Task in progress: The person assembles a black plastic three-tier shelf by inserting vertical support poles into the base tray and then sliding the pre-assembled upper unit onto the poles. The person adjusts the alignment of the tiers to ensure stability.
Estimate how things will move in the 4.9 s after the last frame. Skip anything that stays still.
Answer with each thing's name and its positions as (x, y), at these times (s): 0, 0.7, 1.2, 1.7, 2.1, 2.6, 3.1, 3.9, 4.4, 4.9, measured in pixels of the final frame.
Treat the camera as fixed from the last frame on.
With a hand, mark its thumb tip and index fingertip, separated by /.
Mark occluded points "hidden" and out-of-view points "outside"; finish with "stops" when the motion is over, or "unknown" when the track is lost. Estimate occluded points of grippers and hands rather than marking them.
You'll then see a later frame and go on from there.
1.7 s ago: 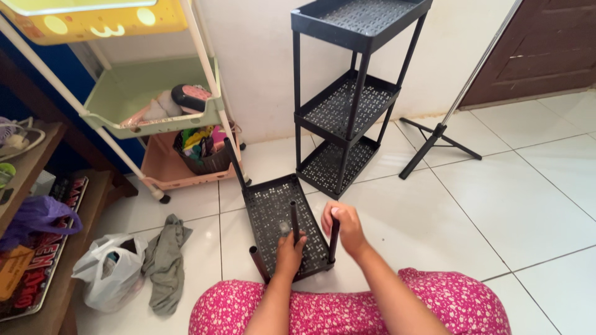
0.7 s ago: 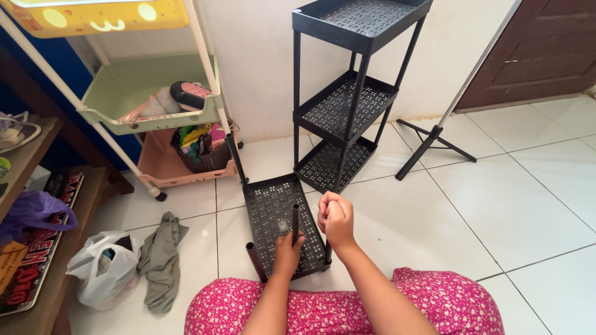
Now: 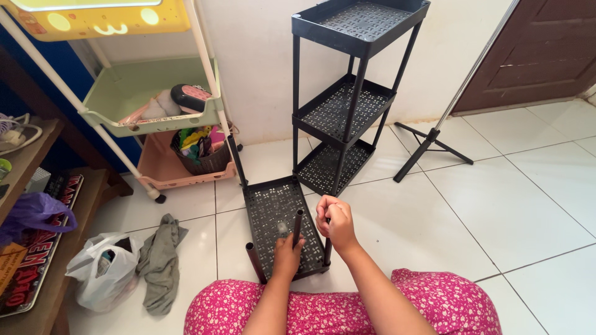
black wheeled base tray: (282, 229) (282, 229) (282, 229) (281, 226) (282, 227) (284, 228) (285, 223) (285, 223) (281, 224) (280, 216)
black support pole: (298, 229) (318, 213) (324, 219) (328, 210) (327, 211) (343, 206) (315, 205) (296, 219) (289, 205) (303, 177)
left hand: (302, 241)/(300, 235) (313, 236)/(310, 225) (320, 255)/(319, 234) (329, 268)/(326, 258) (330, 264)/(329, 259) (330, 271)/(330, 265) (310, 229)/(302, 207) (297, 222)/(296, 214) (298, 217)/(296, 211) (308, 180)/(306, 176)
right hand: (328, 212)/(324, 216) (329, 213)/(325, 191) (328, 213)/(325, 202) (329, 212)/(328, 199) (329, 213)/(327, 201) (352, 193)/(349, 187) (316, 207)/(315, 197) (310, 214)/(304, 198) (304, 228)/(313, 208) (306, 233)/(314, 209)

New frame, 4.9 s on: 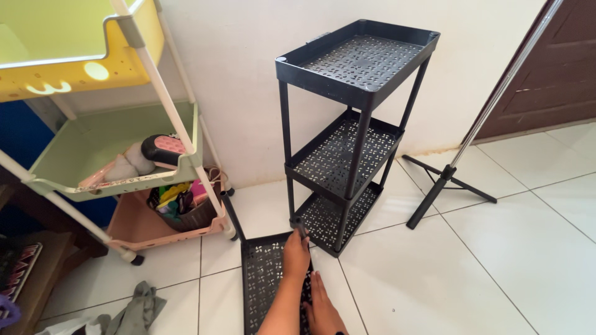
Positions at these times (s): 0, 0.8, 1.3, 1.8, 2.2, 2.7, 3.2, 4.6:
black wheeled base tray: (274, 284) (274, 288) (272, 288) (274, 289) (273, 288) (268, 282) (269, 281) (260, 283)
black support pole: (301, 233) (285, 200) (293, 203) (300, 204) (304, 207) (301, 198) (303, 199) (391, 255)
left hand: (307, 237)/(304, 231) (305, 223)/(298, 218) (305, 226)/(299, 221) (306, 230)/(301, 223) (307, 233)/(301, 226) (307, 183)/(300, 180) (310, 184)/(309, 192) (292, 244)/(303, 257)
right hand: (306, 304)/(315, 273) (306, 301)/(315, 269) (307, 300)/(316, 270) (308, 304)/(317, 271) (309, 308)/(316, 272) (307, 304)/(310, 273) (308, 304)/(312, 272) (362, 274)/(363, 261)

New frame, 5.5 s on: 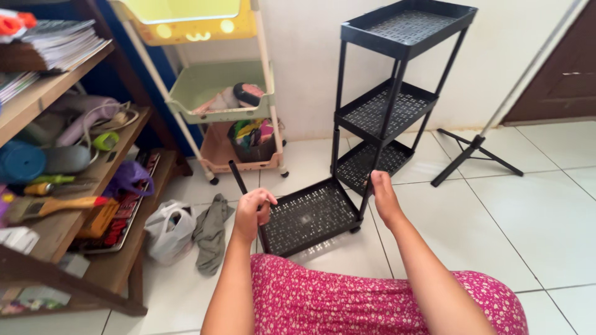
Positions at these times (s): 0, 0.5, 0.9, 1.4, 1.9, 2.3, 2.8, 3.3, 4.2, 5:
black wheeled base tray: (306, 218) (344, 221) (347, 220) (348, 216) stops
black support pole: (367, 197) (404, 228) (406, 229) (407, 223) (409, 222) (406, 219) (407, 219) (407, 220) stops
left hand: (261, 195)/(271, 204) (296, 186)/(306, 191) (300, 189)/(307, 195) (301, 182)/(306, 189) (299, 185)/(301, 192) (295, 186)/(301, 186) (292, 192)/(299, 195) (296, 188)/(299, 194) (292, 188)/(293, 202) (288, 185)/(294, 189)
right hand: (375, 172)/(368, 175) (423, 188)/(414, 197) (418, 186)/(411, 200) (419, 182)/(414, 197) (422, 183)/(423, 198) (425, 184)/(415, 197) stops

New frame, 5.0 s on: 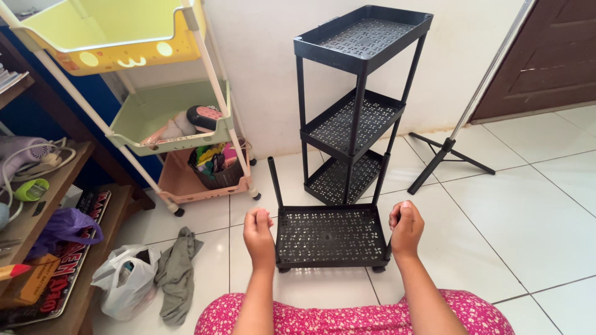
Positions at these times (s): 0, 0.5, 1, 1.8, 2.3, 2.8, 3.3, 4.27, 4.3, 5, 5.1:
black wheeled base tray: (329, 237) (329, 238) (329, 236) (330, 235) (329, 237) (328, 237) (329, 237) (330, 243) (330, 244) (337, 265) (337, 265)
black support pole: (390, 244) (389, 246) (390, 244) (391, 243) (389, 244) (388, 245) (390, 244) (394, 247) (394, 248) (413, 269) (413, 269)
left hand: (261, 210)/(268, 213) (261, 216)/(270, 227) (263, 206)/(264, 224) (269, 211)/(280, 220) (265, 209)/(272, 219) (264, 212)/(274, 220) (265, 211)/(274, 221) (269, 215)/(278, 226) (269, 216)/(277, 227) (245, 222)/(268, 225) (245, 205)/(258, 203)
right hand: (406, 204)/(395, 215) (405, 205)/(394, 216) (406, 203)/(395, 215) (407, 202)/(395, 215) (405, 205)/(394, 216) (405, 204)/(395, 218) (404, 204)/(399, 219) (404, 208)/(402, 224) (403, 208)/(402, 224) (423, 203)/(417, 200) (430, 192)/(435, 183)

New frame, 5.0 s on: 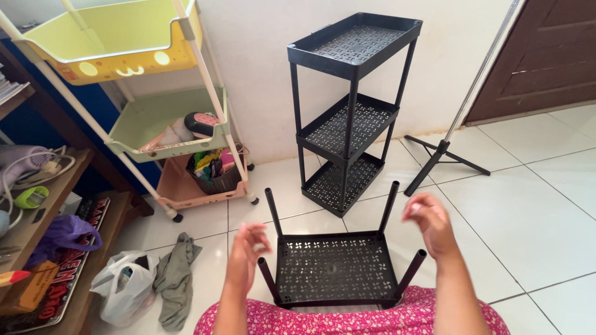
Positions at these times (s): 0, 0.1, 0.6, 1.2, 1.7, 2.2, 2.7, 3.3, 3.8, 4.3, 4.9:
black wheeled base tray: (334, 269) (334, 269) (336, 263) (335, 262) (333, 264) (336, 262) (343, 253) (343, 254) stops
left hand: (242, 227)/(265, 230) (242, 210)/(255, 208) (271, 186)/(282, 184) (274, 185)/(283, 195) (275, 189)/(283, 199) (310, 177)/(307, 176) (359, 171)/(346, 163) (342, 163)/(322, 142) (355, 171)/(336, 159) (322, 133)/(298, 123) (320, 151)/(314, 153)
right hand: (417, 205)/(411, 202) (424, 194)/(430, 185) (401, 184)/(386, 181) (394, 181)/(390, 195) (394, 182)/(390, 196) (400, 180)/(392, 194) (396, 179)/(389, 191) stops

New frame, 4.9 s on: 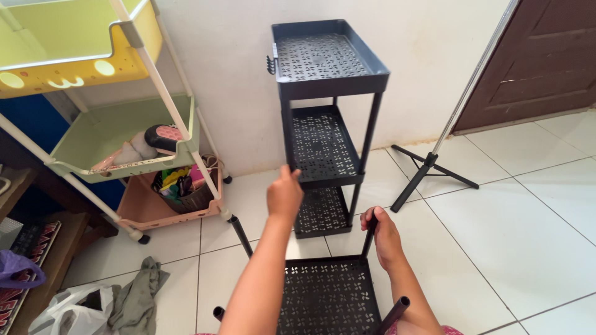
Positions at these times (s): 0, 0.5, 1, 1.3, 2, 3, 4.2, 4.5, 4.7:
black three-tier shelf unit: (321, 144) (323, 144) (305, 171) (309, 172) (312, 170) (333, 99) (288, 129) (271, 153) (260, 145)
left hand: (297, 171)/(290, 173) (353, 180)/(338, 181) (376, 172)/(367, 169) (268, 187)/(244, 175) (273, 204)/(245, 202) (253, 193)/(242, 181) (188, 251)/(175, 219) (181, 274)/(165, 244) (176, 272)/(157, 242)
right hand: (379, 208)/(369, 221) (380, 209)/(367, 219) (399, 207)/(388, 201) (380, 209)/(386, 195) (363, 222)/(366, 215) (399, 194)/(399, 183) (407, 249)/(420, 228) (384, 255)/(391, 236) (371, 233)/(379, 217)

